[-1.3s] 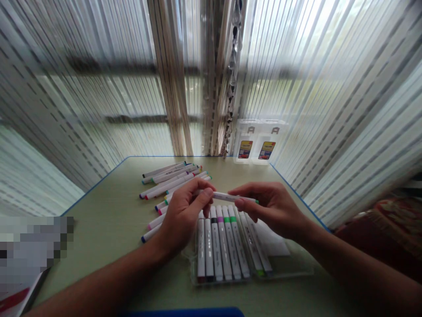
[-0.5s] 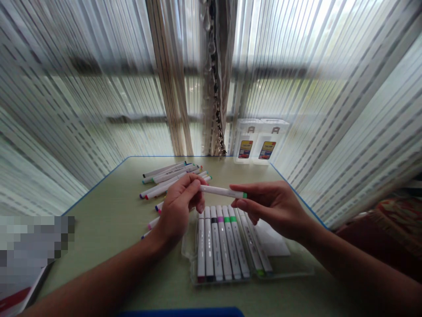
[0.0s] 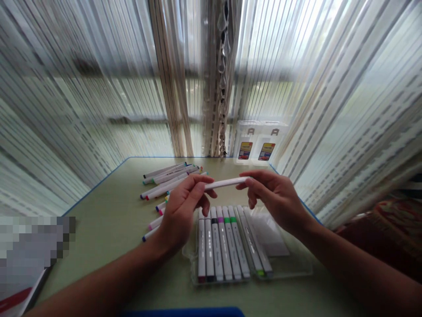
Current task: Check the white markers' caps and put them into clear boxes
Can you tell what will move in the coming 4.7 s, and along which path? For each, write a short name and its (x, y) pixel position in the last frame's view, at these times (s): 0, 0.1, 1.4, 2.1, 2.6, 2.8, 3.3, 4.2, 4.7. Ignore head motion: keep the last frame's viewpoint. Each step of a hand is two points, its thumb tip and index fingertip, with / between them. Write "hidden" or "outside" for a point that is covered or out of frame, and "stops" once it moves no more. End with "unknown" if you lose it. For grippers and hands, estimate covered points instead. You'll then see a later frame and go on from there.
white marker with green ends: (225, 183) (225, 182) (236, 200) (234, 198) (226, 187) (226, 186) (227, 183) (229, 187) (234, 200)
left hand: (205, 183)/(213, 183) (206, 184)/(216, 181) (229, 206)/(224, 205) (223, 198)/(231, 195) (205, 183)/(212, 183) (202, 181)/(209, 181) (208, 183)/(218, 181) (216, 191)/(224, 183) (227, 202)/(224, 202)
right hand: (245, 181)/(240, 177) (247, 178)/(241, 176) (231, 208)/(233, 201) (233, 202)/(233, 200) (244, 190)/(235, 184) (245, 190)/(236, 182) (249, 174)/(241, 177) (247, 178)/(243, 182) (233, 203)/(234, 199)

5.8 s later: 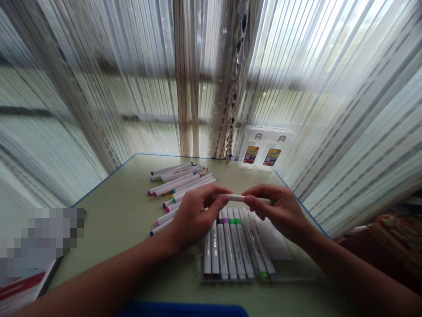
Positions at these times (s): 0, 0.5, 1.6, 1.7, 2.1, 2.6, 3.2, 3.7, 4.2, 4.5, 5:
white marker with green ends: (242, 198) (236, 189) (239, 185) (238, 186) (236, 190) (239, 205) (243, 200) (239, 191) (241, 185) (241, 186) (238, 190)
left hand: (231, 199)/(234, 198) (214, 182)/(221, 185) (219, 187)/(227, 181) (220, 187)/(226, 183) (225, 191)/(224, 189) (240, 209)/(234, 207) (236, 203)/(236, 198) (225, 188)/(228, 188) (225, 189)/(231, 185) stops
right hand: (243, 199)/(243, 202) (258, 187)/(245, 183) (263, 175)/(250, 180) (260, 178)/(248, 182) (250, 188)/(244, 189) (238, 212)/(238, 206) (241, 204)/(241, 200) (257, 188)/(244, 184) (261, 177)/(252, 179) (259, 176)/(252, 181) (251, 189)/(247, 187)

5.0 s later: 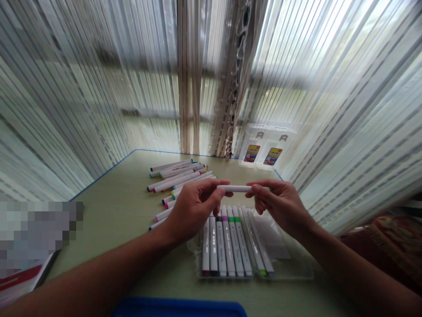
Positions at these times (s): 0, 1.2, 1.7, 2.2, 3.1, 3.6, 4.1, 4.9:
white marker with green ends: (239, 188) (244, 203) (237, 192) (236, 186) (238, 183) (236, 188) (238, 203) (231, 195)
left hand: (226, 190)/(232, 184) (238, 205)/(241, 203) (221, 183)/(224, 187) (216, 179)/(220, 183) (219, 182)/(226, 179) (226, 189)/(223, 188) (239, 206)/(234, 206) (233, 197)/(231, 194)
right hand: (251, 188)/(247, 185) (241, 204)/(244, 206) (252, 195)/(243, 189) (259, 189)/(248, 182) (262, 176)/(253, 178) (254, 186)/(250, 186) (239, 208)/(244, 204) (254, 190)/(245, 191)

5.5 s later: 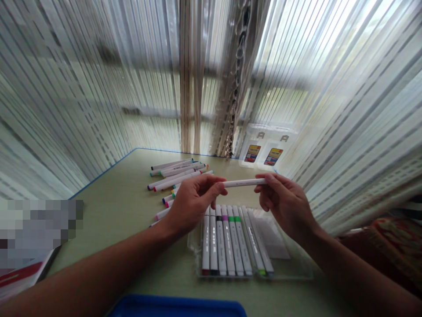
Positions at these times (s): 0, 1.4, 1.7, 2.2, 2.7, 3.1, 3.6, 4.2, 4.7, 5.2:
white marker with green ends: (243, 182) (241, 195) (244, 204) (241, 203) (237, 190) (236, 188) (239, 190) (250, 212) (261, 210) (267, 229)
left hand: (227, 185)/(229, 183) (235, 199)/(233, 201) (242, 210)/(241, 210) (239, 204)/(242, 204) (223, 179)/(222, 190) (215, 171)/(218, 183) (218, 177)/(219, 183) (240, 203)/(241, 198) (249, 232)/(255, 229) (277, 286)/(281, 263)
right hand: (265, 175)/(258, 178) (245, 198)/(246, 194) (238, 211)/(246, 204) (240, 206)/(248, 205) (254, 191)/(245, 188) (259, 187)/(248, 186) (258, 191)/(243, 187) (244, 210)/(231, 200) (250, 198)/(240, 183) (251, 201)/(252, 200)

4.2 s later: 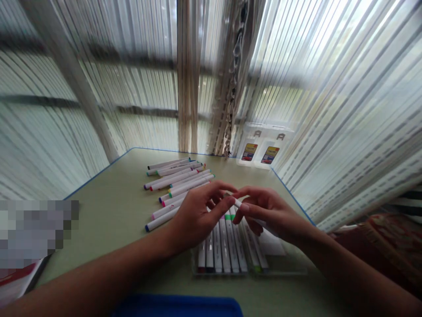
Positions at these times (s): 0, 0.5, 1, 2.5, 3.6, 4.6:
white marker with green ends: (245, 210) (257, 208) (261, 226) (261, 233) stops
left hand: (236, 201)/(237, 196) (245, 229)/(250, 226) (272, 282)/(276, 259) (274, 276)/(280, 272) stops
right hand: (239, 208)/(227, 199) (247, 197)/(237, 182) (248, 199)/(248, 198) (253, 215)/(251, 211) stops

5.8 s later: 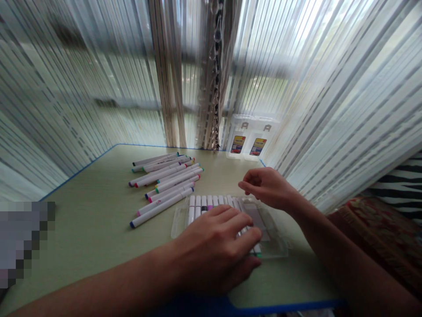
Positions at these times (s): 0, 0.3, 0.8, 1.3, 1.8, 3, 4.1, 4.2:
left hand: (261, 262)/(262, 241) (208, 184)/(209, 185) (199, 181)/(200, 185) (202, 184)/(203, 188) (202, 184)/(204, 188) (157, 157)/(162, 156) unknown
right hand: (238, 186)/(243, 191) (241, 174)/(247, 185) (238, 175)/(245, 187) (237, 176)/(245, 189) (238, 175)/(245, 189) (228, 150)/(230, 163) (228, 159)/(237, 172) (227, 159)/(237, 173)

